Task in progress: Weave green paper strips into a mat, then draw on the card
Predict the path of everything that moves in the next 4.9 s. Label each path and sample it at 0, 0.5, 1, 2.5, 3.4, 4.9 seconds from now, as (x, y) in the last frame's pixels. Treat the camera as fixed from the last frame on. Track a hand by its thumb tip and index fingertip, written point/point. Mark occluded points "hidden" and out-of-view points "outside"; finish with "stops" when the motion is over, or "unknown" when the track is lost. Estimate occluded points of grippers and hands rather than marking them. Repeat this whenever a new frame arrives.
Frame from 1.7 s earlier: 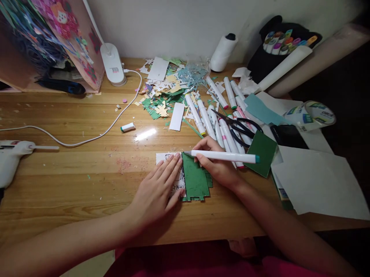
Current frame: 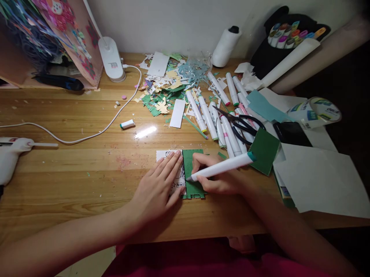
white marker with teal end: (222, 167) (222, 176) (219, 170) (225, 153) (226, 160) (226, 168)
left hand: (182, 186)/(185, 157) (181, 185)/(186, 158) (182, 186)/(183, 159) (186, 185)/(187, 157) (187, 186)/(188, 158) (191, 185)/(191, 157)
right hand: (198, 178)/(200, 176) (200, 191)/(202, 189) (200, 191)/(202, 187) (198, 152)/(198, 150) (200, 169)/(203, 167) (209, 191)/(209, 187)

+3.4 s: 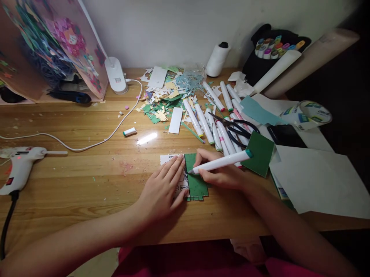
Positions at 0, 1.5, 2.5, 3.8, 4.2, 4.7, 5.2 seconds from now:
white marker with teal end: (221, 162) (221, 170) (226, 152) (223, 160) (225, 165) (224, 165) (223, 172)
right hand: (197, 172)/(200, 170) (206, 192)/(206, 189) (199, 153)/(199, 152) (202, 175)/(203, 171) (204, 178)/(205, 176) (205, 179)/(205, 177) (206, 188)/(207, 187)

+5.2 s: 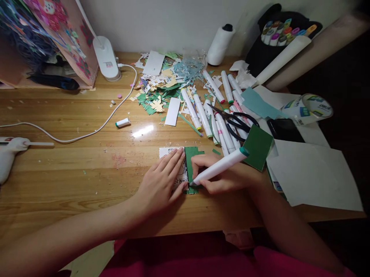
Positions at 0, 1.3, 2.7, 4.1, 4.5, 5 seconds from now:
white marker with teal end: (220, 166) (220, 164) (226, 143) (223, 148) (220, 152) (220, 157)
right hand: (202, 183)/(203, 182) (207, 189)/(204, 183) (198, 144)/(200, 146) (200, 162)/(203, 160) (201, 170)/(203, 167) (202, 175)/(205, 172)

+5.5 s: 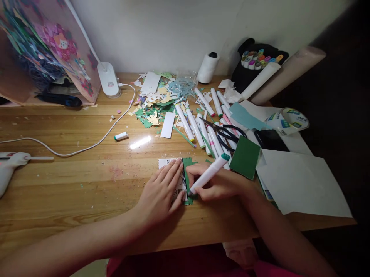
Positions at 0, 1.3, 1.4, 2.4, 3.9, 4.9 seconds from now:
white marker with teal end: (209, 174) (218, 149) (220, 149) (220, 155) (221, 155) (214, 171)
right hand: (198, 190)/(198, 189) (192, 151)/(194, 151) (192, 151)/(197, 153) (189, 150)/(198, 156) (190, 152)/(199, 157) (192, 190)/(200, 187)

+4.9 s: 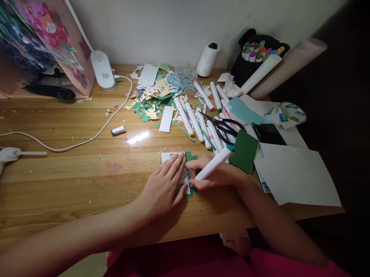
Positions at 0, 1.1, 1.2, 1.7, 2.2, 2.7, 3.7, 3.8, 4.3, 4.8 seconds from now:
white marker with teal end: (213, 165) (221, 145) (228, 141) (227, 144) (224, 146) (223, 147) (219, 143) (217, 144) (213, 150) (209, 161)
right hand: (191, 184)/(200, 180) (194, 155)/(205, 159) (199, 145)/(209, 152) (194, 143)/(202, 150) (194, 144)/(201, 150) (193, 145)/(200, 150) (192, 154)/(202, 158) (192, 157)/(202, 158) (192, 169)/(201, 167) (193, 183)/(202, 181)

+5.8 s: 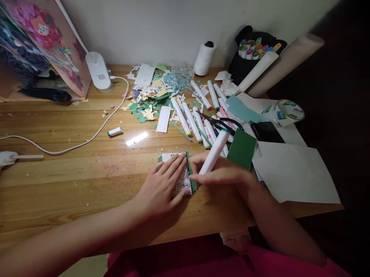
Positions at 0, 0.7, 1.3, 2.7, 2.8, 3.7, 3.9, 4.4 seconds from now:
white marker with teal end: (212, 155) (216, 177) (263, 132) (333, 128) (325, 130) (201, 166) (204, 161) (195, 170)
white card with doodles: (177, 174) (189, 190) (223, 122) (281, 115) (267, 121) (172, 170) (158, 165) (157, 174)
green card with ruled lines: (191, 169) (191, 169) (178, 178) (179, 115) stops
plain green card: (242, 149) (242, 149) (242, 149) (213, 140) (186, 164) (189, 179) (181, 176) (181, 176)
left hand: (188, 189)/(189, 162) (195, 229)/(211, 213) (173, 169)/(171, 154) (210, 132)/(204, 128) (184, 153)/(179, 143) (165, 167)/(165, 159) (150, 157)/(151, 151) (147, 168)/(151, 150)
right hand: (189, 178)/(201, 178) (187, 176)/(190, 164) (241, 116)/(260, 111) (308, 101)/(319, 108) (291, 104)/(301, 108) (179, 150)/(181, 144) (183, 146)/(186, 144) (180, 154)/(181, 151)

